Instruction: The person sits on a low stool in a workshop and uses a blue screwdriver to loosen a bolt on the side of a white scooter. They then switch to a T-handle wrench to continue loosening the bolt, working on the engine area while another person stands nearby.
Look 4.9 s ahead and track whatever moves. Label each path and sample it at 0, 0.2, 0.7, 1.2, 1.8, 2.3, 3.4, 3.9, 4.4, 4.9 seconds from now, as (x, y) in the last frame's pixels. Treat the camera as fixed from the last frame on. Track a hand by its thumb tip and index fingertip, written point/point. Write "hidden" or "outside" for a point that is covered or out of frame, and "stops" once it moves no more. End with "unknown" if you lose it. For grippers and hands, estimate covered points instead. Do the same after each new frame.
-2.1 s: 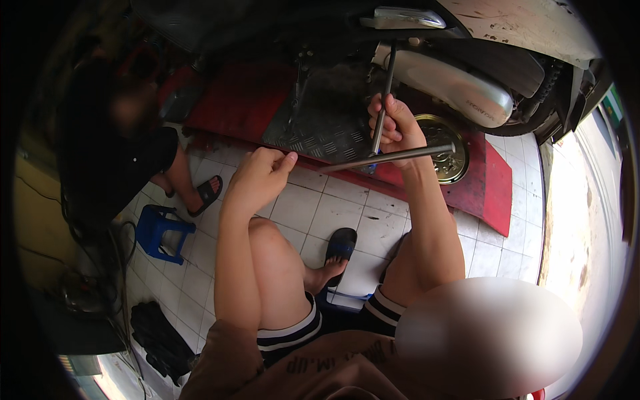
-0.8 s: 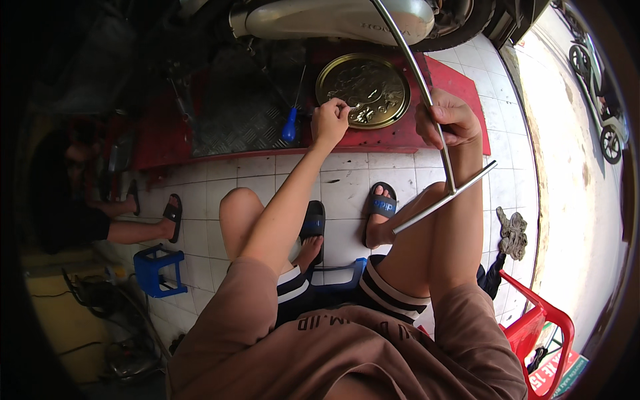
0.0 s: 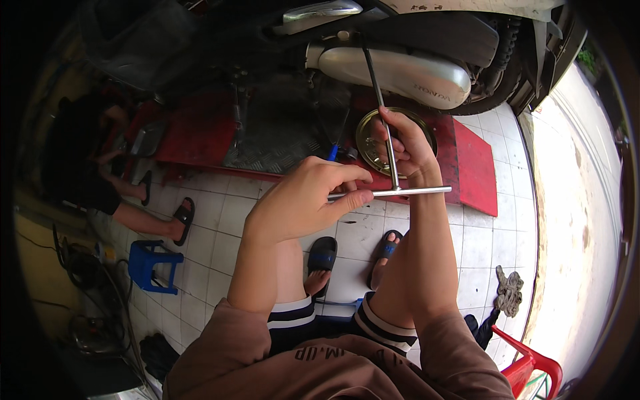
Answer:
steel T-handle wrench: (388, 140) (380, 134) (364, 130) (351, 131) (350, 125) (338, 120) (342, 125) (331, 122) (348, 122) (342, 125)
left hand: (369, 197)/(369, 181) (351, 197)/(350, 174) (327, 187)/(311, 172) (316, 185)/(301, 182) (324, 175)/(315, 184) (350, 171)/(381, 196) (359, 216)/(334, 164) (352, 211)/(315, 159) (369, 228)/(357, 172) (348, 192)/(333, 156)
right hand: (385, 107)/(386, 135) (375, 98)/(375, 125) (365, 96)/(359, 123) (351, 94)/(348, 121) (350, 83)/(346, 114) (347, 118)/(328, 128) (348, 113)/(332, 124) (344, 106)/(330, 117) (359, 104)/(346, 112) (357, 100)/(343, 109)

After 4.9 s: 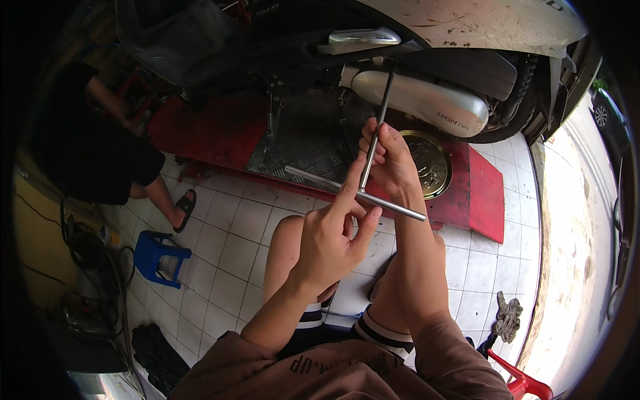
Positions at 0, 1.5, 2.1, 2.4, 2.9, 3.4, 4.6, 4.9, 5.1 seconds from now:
steel T-handle wrench: (373, 145) (363, 148) (407, 159) (456, 169) (463, 172) (431, 161) (441, 162) (443, 159) (432, 153)
small metal bolt: hidden hidden hidden (396, 69) (405, 133) hidden hidden hidden hidden
left hand: (374, 206)/(363, 172) (368, 228)/(339, 180) (351, 79)/(357, 78) (395, 67)/(387, 64) (407, 134)/(401, 138) (381, 144)/(384, 153) (453, 221)/(429, 167) (460, 253)/(446, 199) (444, 252)/(414, 201)
right hand: (387, 123)/(373, 130) (376, 135)/(361, 141) (407, 129)/(410, 155) (450, 140)/(457, 167) (461, 136)/(464, 163) (430, 126)/(427, 151) (448, 172)/(426, 171) (451, 168)/(430, 164) (441, 162)/(424, 162)

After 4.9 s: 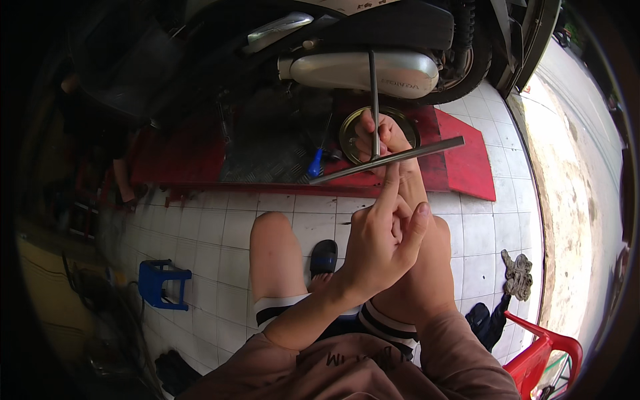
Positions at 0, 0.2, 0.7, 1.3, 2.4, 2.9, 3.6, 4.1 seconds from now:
steel T-handle wrench: (376, 120) (364, 117) (368, 116) (382, 116) (371, 116) (365, 117) (393, 123) (434, 130)
left hand: (421, 214)/(390, 160) (403, 217)/(358, 170) (410, 210)/(379, 157) (418, 208)/(371, 145) (384, 214)/(364, 164) (395, 217)/(358, 156) (364, 216)/(356, 211) (366, 54)/(358, 49)
right hand: (388, 127)/(368, 129) (377, 124)/(361, 129) (384, 116)/(362, 115) (390, 111)/(372, 107) (384, 105)/(365, 103) (382, 102)/(363, 104) (400, 97)/(383, 108) (432, 103)/(430, 124)

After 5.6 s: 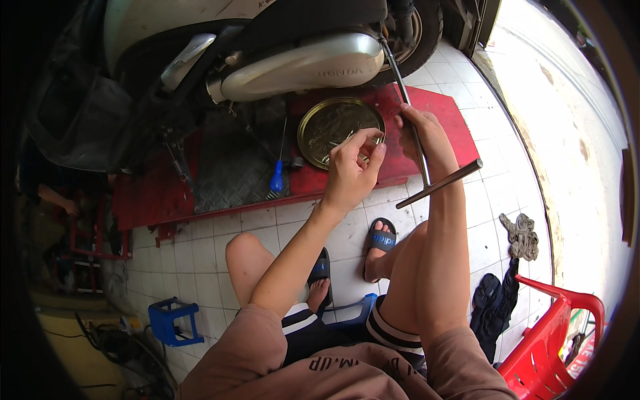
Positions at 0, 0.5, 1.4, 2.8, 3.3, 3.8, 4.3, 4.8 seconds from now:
steel T-handle wrench: (415, 135) (407, 121) (407, 119) (406, 130) (419, 109) (430, 121) (434, 116) (409, 114)
left hand: (383, 149)/(380, 136) (450, 196)/(412, 201) (432, 172)/(409, 192) (401, 184)/(412, 207) (436, 143)/(436, 158) (431, 175)/(437, 178) (455, 214)/(453, 190) (441, 230)/(390, 165)
right hand: (404, 104)/(399, 125) (395, 107)/(394, 129) (394, 109)/(395, 133) (406, 131)/(403, 146) (434, 125)/(415, 136) (444, 114)/(435, 128) (446, 101)/(438, 117) (420, 97)/(405, 106)

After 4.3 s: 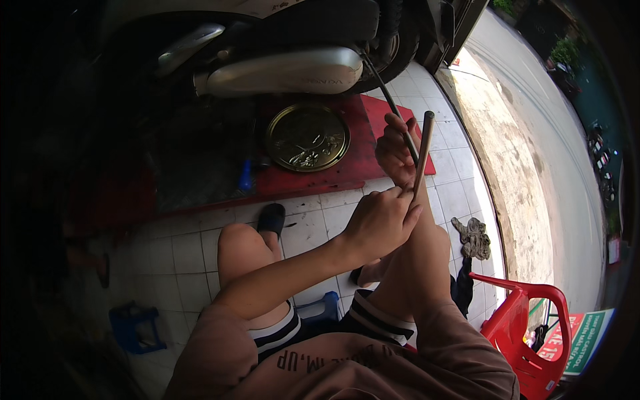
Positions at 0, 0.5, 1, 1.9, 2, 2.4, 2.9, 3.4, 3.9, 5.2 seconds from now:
steel T-handle wrench: (403, 128) (384, 125) (378, 125) (385, 124) (387, 119) (375, 122) (379, 125) (387, 123) (421, 128) (363, 139)
small metal bolt: hidden hidden hidden hidden hidden hidden hidden hidden (365, 55) (307, 152)
left hand: (417, 210)/(416, 190) (409, 221)/(366, 167) (411, 229)/(390, 167) (408, 221)/(370, 164) (410, 226)/(382, 174) (416, 222)/(391, 164) (406, 218)/(370, 170) (430, 224)/(407, 165) (339, 198)/(310, 204) (306, 154)/(299, 147)
right hand: (414, 116)/(405, 129) (393, 111)/(379, 118) (385, 104)/(369, 108) (389, 102)/(374, 104) (391, 101)/(377, 104) (382, 103)/(366, 105) (384, 101)/(369, 104) (392, 97)/(377, 100) (417, 104)/(413, 115) (357, 135)/(357, 150)

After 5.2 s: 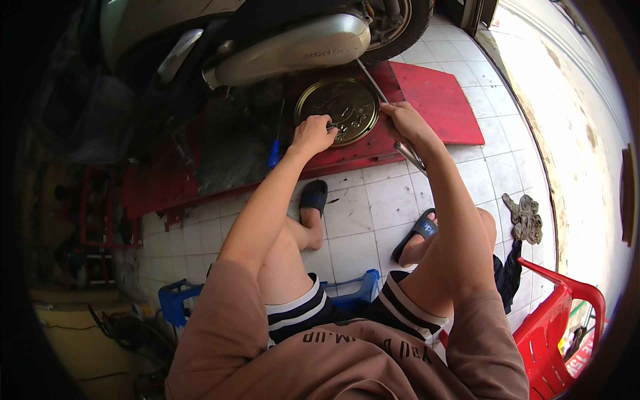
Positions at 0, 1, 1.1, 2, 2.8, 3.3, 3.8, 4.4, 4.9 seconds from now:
steel T-handle wrench: (389, 108) (372, 132) (373, 131) (360, 134) (362, 133) (361, 128) (360, 123) (350, 132) (356, 126)
left hand: (335, 128)/(328, 122) (382, 151)/(404, 176) (378, 148)/(417, 162) (394, 192)/(346, 161) (400, 212)/(370, 171) (399, 207)/(369, 160) (386, 206)/(368, 162) (371, 195)/(353, 150) (365, 195)/(333, 158)
right hand: (382, 104)/(384, 120) (417, 107)/(413, 125) (394, 120)/(388, 137) (365, 134)/(361, 142) (359, 120)/(353, 129) (360, 113)/(360, 123) (365, 108)/(355, 115) (352, 114)/(349, 124) (356, 105)/(349, 114)

